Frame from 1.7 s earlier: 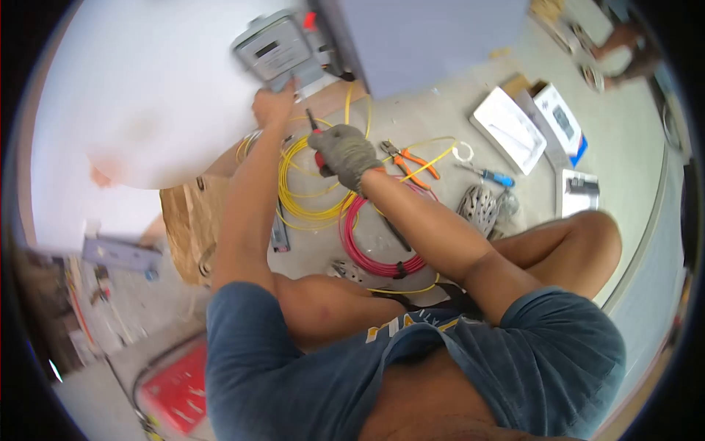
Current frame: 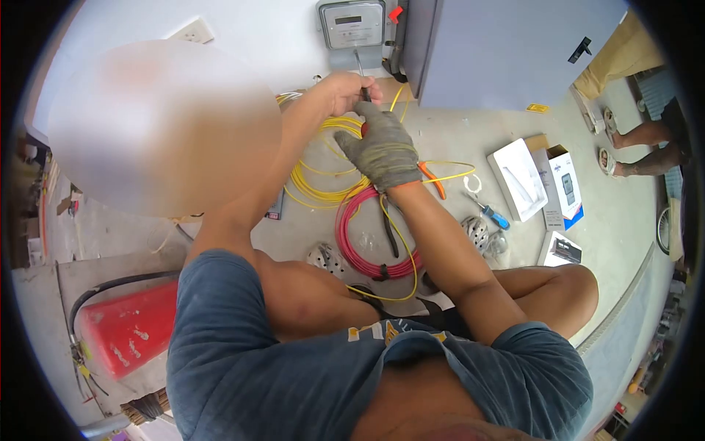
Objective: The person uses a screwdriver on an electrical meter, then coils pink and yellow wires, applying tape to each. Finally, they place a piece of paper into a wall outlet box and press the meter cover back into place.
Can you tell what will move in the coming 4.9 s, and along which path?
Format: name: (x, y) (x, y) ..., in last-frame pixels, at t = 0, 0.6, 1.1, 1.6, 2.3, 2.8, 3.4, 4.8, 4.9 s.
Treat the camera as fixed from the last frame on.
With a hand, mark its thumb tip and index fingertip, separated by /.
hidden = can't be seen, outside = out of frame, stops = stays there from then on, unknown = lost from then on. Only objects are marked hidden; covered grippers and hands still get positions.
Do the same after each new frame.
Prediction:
left hand: (373, 75)/(379, 87) (342, 64)/(331, 70) (354, 56)/(330, 72) (354, 55)/(328, 70) (357, 57)/(330, 72) (358, 59)/(331, 71) (351, 59)/(330, 72) (301, 88)/(298, 80) (300, 89)/(297, 82)
right hand: (352, 116)/(358, 103) (370, 110)/(371, 104) (376, 104)/(360, 108) (367, 100)/(357, 110) (361, 107)/(352, 113) (366, 98)/(355, 108) (358, 107)/(357, 114) (371, 102)/(365, 111) (366, 104)/(362, 111)

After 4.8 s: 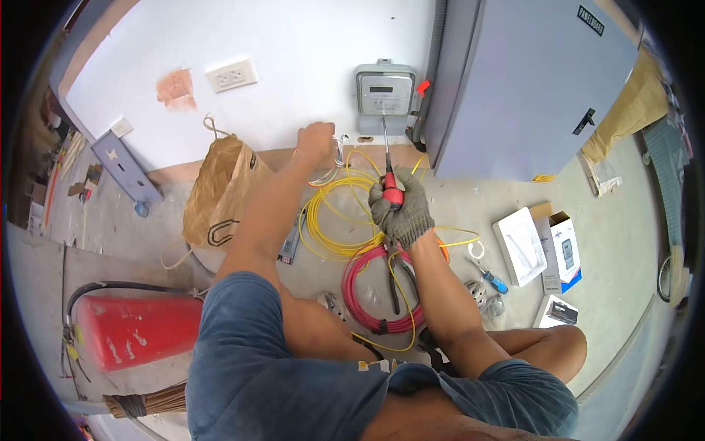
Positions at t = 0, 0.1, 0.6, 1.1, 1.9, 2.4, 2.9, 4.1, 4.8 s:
red-handled screwdriver: (389, 168) (386, 166) (388, 165) (413, 180) (408, 191) (394, 204) (463, 253) (501, 244) hidden
pink wire coil: (382, 289) (382, 289) (382, 289) (382, 289) (382, 289) (382, 289) (382, 289) (389, 283) (328, 309)
strip of black tape: (382, 326) (382, 326) (382, 326) (382, 326) (382, 326) (382, 326) (382, 326) (382, 326) (327, 396)
left hand: (330, 145)/(328, 137) (329, 147)/(327, 139) (336, 147)/(328, 138) (234, 275)/(219, 254) (343, 401)/(287, 377) (343, 399)/(289, 375) (199, 396)/(175, 373) (354, 282)/(343, 276) (366, 281)/(346, 297)
right hand: (393, 172)/(387, 179) (389, 172)/(384, 179) (385, 170)/(379, 177) (396, 168)/(386, 170) (391, 161)/(384, 168) (380, 166)/(370, 167) (455, 247)/(452, 240) (514, 238)/(505, 242) (488, 244)/(491, 236)

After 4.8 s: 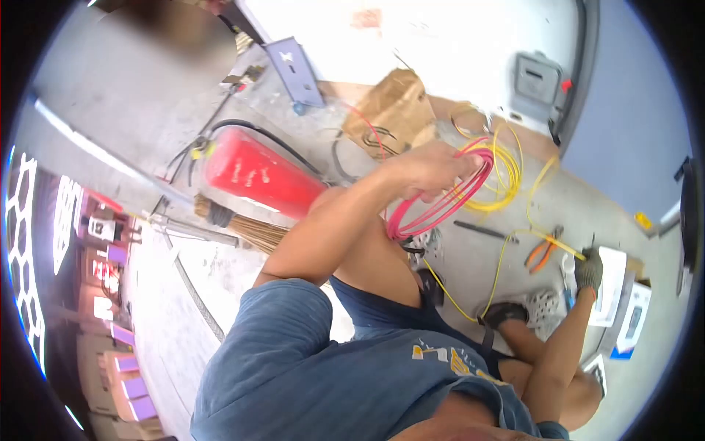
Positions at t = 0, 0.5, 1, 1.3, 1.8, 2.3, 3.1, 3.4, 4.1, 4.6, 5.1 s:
pink wire coil: (441, 196) (443, 159) (473, 166) (500, 145) (526, 145) (515, 155) (615, 197) (606, 200) (612, 194) (602, 275) (640, 317)
strip of black tape: (405, 245) (344, 208) (391, 196) (430, 203) (449, 237) (429, 207) (533, 195) (513, 173) (497, 229) (485, 311) (536, 286)
left hand: (481, 165)/(461, 180) (452, 124)/(450, 130) (442, 107)/(445, 119) (407, 50)/(415, 85) (398, 15)/(425, 58) (465, 38)/(466, 65) (531, 206)/(528, 180) (501, 156)/(496, 147) (476, 207)/(472, 213) (471, 277)/(445, 300) (247, 235)/(257, 249)
right hand: (579, 254)/(585, 250) (559, 174)/(554, 163) (524, 156)/(487, 146) (589, 143)/(537, 132) (564, 137)/(527, 108) (585, 191)/(567, 161) (673, 215)/(668, 214) (668, 214)/(659, 214) (671, 243)/(653, 247) (653, 297)/(640, 322) (660, 294)/(654, 311)

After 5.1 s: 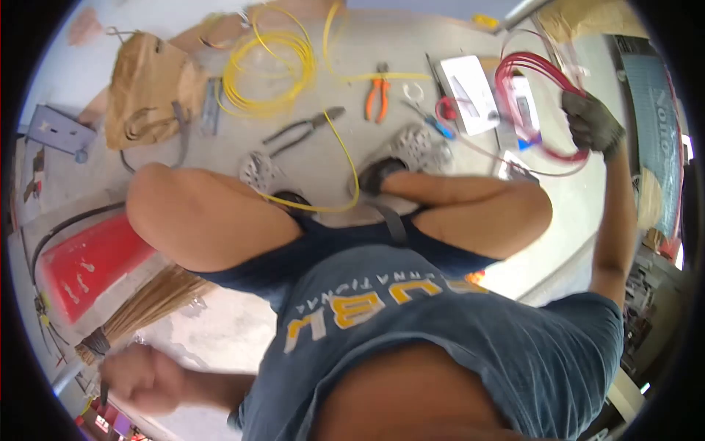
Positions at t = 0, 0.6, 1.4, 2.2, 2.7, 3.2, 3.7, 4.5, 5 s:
pink wire coil: (540, 110) (521, 67) (539, 61) (504, 142) (457, 108) outside hidden hidden (377, 69)
strip of black tape: (402, 145) (438, 77) (375, 94) hidden hidden hidden hidden hidden hidden
left hand: (117, 363)/(133, 364) (185, 275)/(179, 274) (385, 120)/(369, 62) (140, 279)/(134, 270) (407, 131)/(472, 31) unknown
right hand: (558, 85)/(560, 103) (573, 65)/(574, 85) (663, 134)/(631, 148) (536, 174)/(533, 158) (452, 113)/(453, 86) (603, 38)/outside outside (397, 111)/(396, 94) (390, 166)/(365, 147)

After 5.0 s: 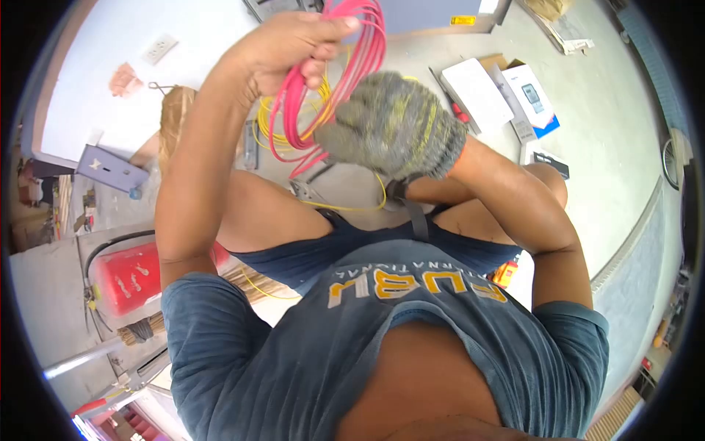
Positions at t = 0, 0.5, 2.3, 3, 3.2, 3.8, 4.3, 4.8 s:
pink wire coil: (327, 83) (382, 174) (290, 70) (212, 99) (219, 104) (161, 200) (201, 208) (181, 242)
brown paper bag: (176, 123) (176, 123) (176, 123) (176, 123) (176, 123) (176, 123) (199, 157) (185, 183)
left hand: (354, 21)/(342, 40) (414, 196)/(405, 205) (180, 15)/(181, 36) (153, 41)/(158, 56) (182, 74)/(187, 90) (131, 215)/(136, 213) (195, 198)/(199, 208) (182, 250)/(186, 252)
right hand: (364, 151)/(337, 139) (414, 244)/(403, 224) (498, 196)/(506, 173) (412, 138)/(396, 125) (392, 131)/(371, 128) (192, 128)/(173, 126) (226, 164)/(219, 168) (200, 178)/(194, 179)

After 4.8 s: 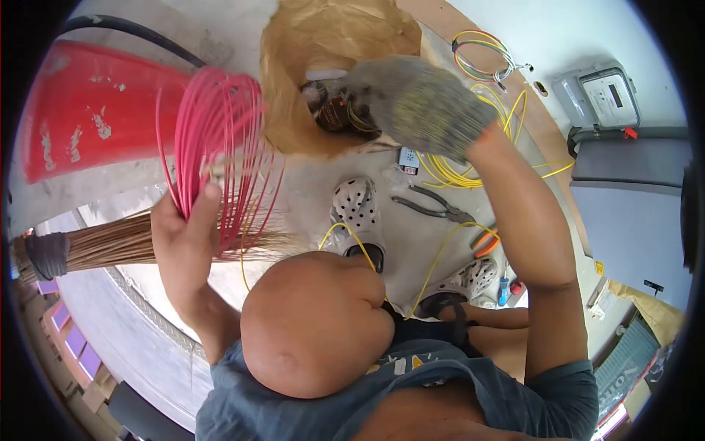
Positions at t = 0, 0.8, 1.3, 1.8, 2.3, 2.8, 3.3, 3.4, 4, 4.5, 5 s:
pink wire coil: (217, 160) (154, 223) (135, 239) (118, 274) hidden hidden (606, 274) (610, 283) (600, 269) (608, 244) (582, 245)
brown paper bag: (331, 77) (362, 103) (355, 115) (365, 79) (421, 57) stops
roll of black electrical tape: hidden hidden (363, 100) (317, 111) (505, 32) (631, 311) (603, 310) (609, 308) (610, 279) (610, 271) (591, 267)
left hand: (210, 181)/(211, 186) (97, 299)/(116, 302) (82, 325)/(101, 329) (65, 359)/(84, 367) unknown
right hand: (363, 108)/(345, 88) (364, 101)/(365, 89) (349, 125)/(351, 101) (356, 144)/(359, 137) (472, 76)/(486, 39) (640, 313)/(633, 306) (581, 331)/(603, 306) (584, 331)/(608, 304) (592, 294)/(595, 270) (591, 280)/(608, 234) (577, 278)/(590, 254)

